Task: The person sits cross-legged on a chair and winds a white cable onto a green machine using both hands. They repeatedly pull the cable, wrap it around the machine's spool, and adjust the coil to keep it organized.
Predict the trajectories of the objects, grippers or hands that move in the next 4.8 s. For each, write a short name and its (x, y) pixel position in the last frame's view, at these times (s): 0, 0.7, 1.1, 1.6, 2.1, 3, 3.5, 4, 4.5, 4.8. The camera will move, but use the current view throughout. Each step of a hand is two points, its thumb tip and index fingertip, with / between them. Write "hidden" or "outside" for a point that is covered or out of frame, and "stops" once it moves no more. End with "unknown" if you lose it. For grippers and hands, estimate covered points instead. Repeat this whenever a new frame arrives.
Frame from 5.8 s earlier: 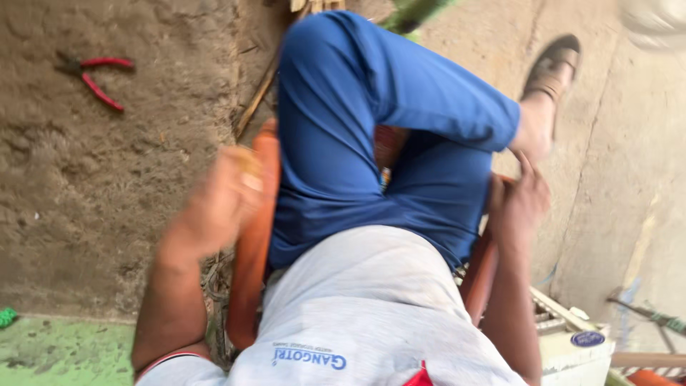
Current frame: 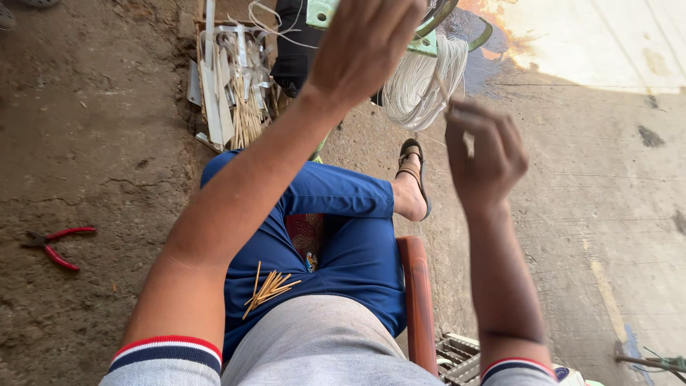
cylindrical motor stator on green swivel plate: hidden outside outside outside outside outside outside outside outside (423, 0)
left hand: (404, 19)/(410, 3) (389, 32)/(399, 5) (384, 34)/(402, 10) (383, 40)/(399, 13) (384, 42)/(393, 34) (389, 47)/(396, 6) (391, 47)/(394, 35) (394, 46)/(394, 40) (390, 44)/(391, 39) (389, 41)/(393, 40)
right hand: (450, 111)/(451, 116) (432, 20)/(431, 25) (429, 17)/(423, 24) (435, 12)/(427, 21) (435, 20)/(431, 29) (428, 42)/(413, 14) (425, 43)/(420, 5) (430, 46)/outside (429, 48)/outside (425, 45)/outside

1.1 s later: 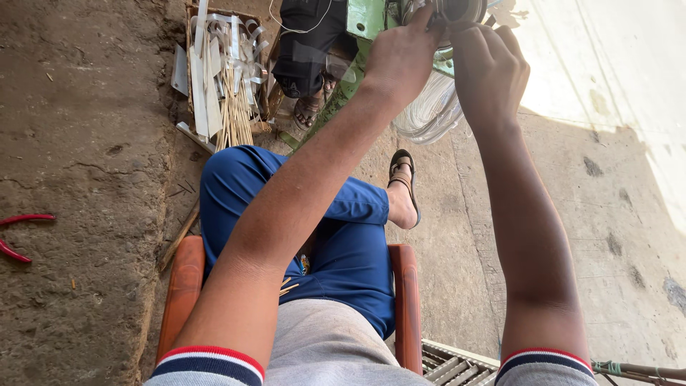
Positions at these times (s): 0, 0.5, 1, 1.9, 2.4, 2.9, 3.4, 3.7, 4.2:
cylindrical motor stator on green swivel plate: (450, 11) (449, 12) (448, 13) (448, 12) (449, 15) (452, 16) (452, 17) (455, 22) (455, 25)
left hand: (413, 48)/(432, 27) (409, 53)/(428, 29) (409, 54)/(418, 48) (415, 61)/(427, 23) (416, 60)/(420, 50) (420, 60)/(419, 55) (416, 58)/(416, 53) (415, 54)/(418, 54) (417, 52)/(417, 54)
right hand: (467, 40)/(461, 46) (472, 35)/(464, 43) (470, 42)/(467, 51) (461, 62)/(452, 34) (455, 62)/(458, 27) (458, 65)/(465, 19) (455, 67)/(464, 20) (452, 64)/(464, 15) (454, 63)/(455, 22)

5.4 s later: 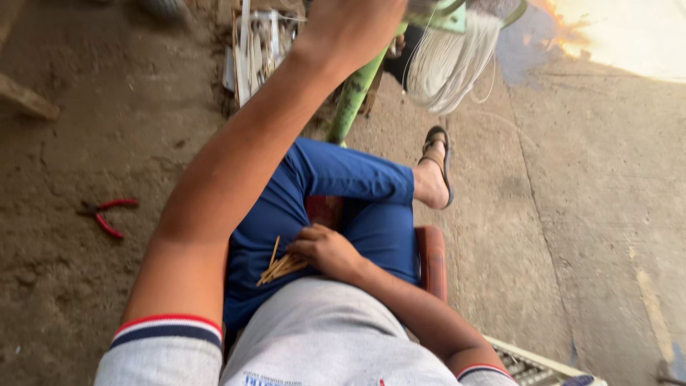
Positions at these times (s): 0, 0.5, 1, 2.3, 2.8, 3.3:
thin wooden stick: hidden hidden (343, 187) hidden hidden (412, 29)
right hand: (295, 257)/(288, 248) (302, 255)/(288, 243) (372, 196)/(370, 189) outside outside (425, 32)/(428, 22)

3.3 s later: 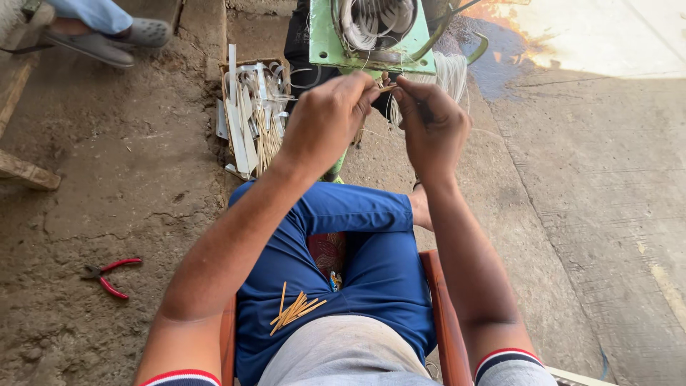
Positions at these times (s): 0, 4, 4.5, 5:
cylindrical motor stator on green swivel plate: (377, 17) (377, 17) (377, 17) (380, 32)
right hand: (399, 89)/(401, 79) (373, 26)/(374, 20) (385, 17)/(384, 10) (424, 50)/(425, 42)

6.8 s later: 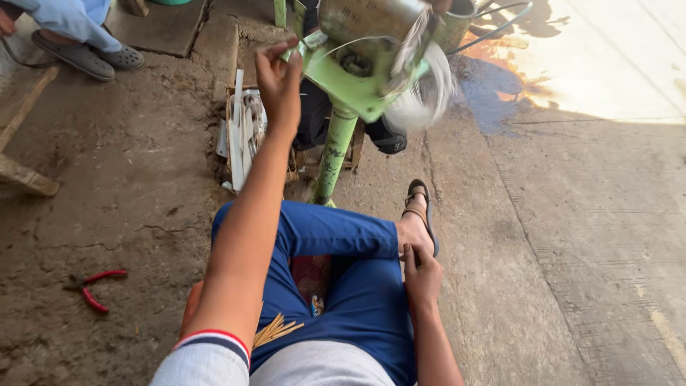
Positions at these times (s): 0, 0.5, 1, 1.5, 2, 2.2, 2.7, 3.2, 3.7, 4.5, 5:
cylindrical motor stator on green swivel plate: (367, 28) (370, 50) stops
coil of white wire: (423, 94) (284, 51) (284, 51) (284, 51) (284, 51) (284, 51) (282, 61) (286, 54) (285, 54) (284, 57) (294, 58)
left hand: (295, 58)/(288, 51) (390, 135)/(394, 109) (354, 88)/(357, 84) (371, 70)/(366, 70) (352, 99)/(364, 72) (358, 134)/(383, 105) (266, 120)/(250, 132) (250, 76)/(255, 94) (259, 79)/(264, 97) (211, 51)/(232, 64) (441, 52)/(425, 44)
right hand: (407, 246)/(407, 247) (401, 246)/(402, 246) (394, 247)/(398, 248) (393, 247)/(397, 249) (392, 247)/(395, 247) (391, 246)/(394, 246) (393, 251)/(395, 252) (386, 255)/(389, 254) (385, 256)/(388, 254) (386, 257)/(388, 256) (391, 256)/(395, 256)

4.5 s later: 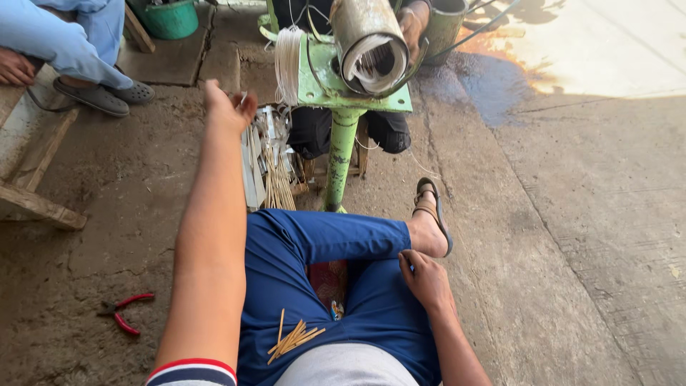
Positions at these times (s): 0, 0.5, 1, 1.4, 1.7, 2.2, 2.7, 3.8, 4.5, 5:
coil of white wire: (287, 64) (294, 65) (299, 69) (302, 64) (346, 87) (417, 123) stops
left hand: (217, 66)/(238, 76) (438, 45)/(422, 38) (418, 105)/(416, 105) (410, 114)/(412, 104) (336, 112)/(334, 106) (280, 50)/(270, 29) (376, 40)/(366, 14) (367, 71)/(371, 64) (354, 74)/(349, 60) (372, 110)/(379, 73)

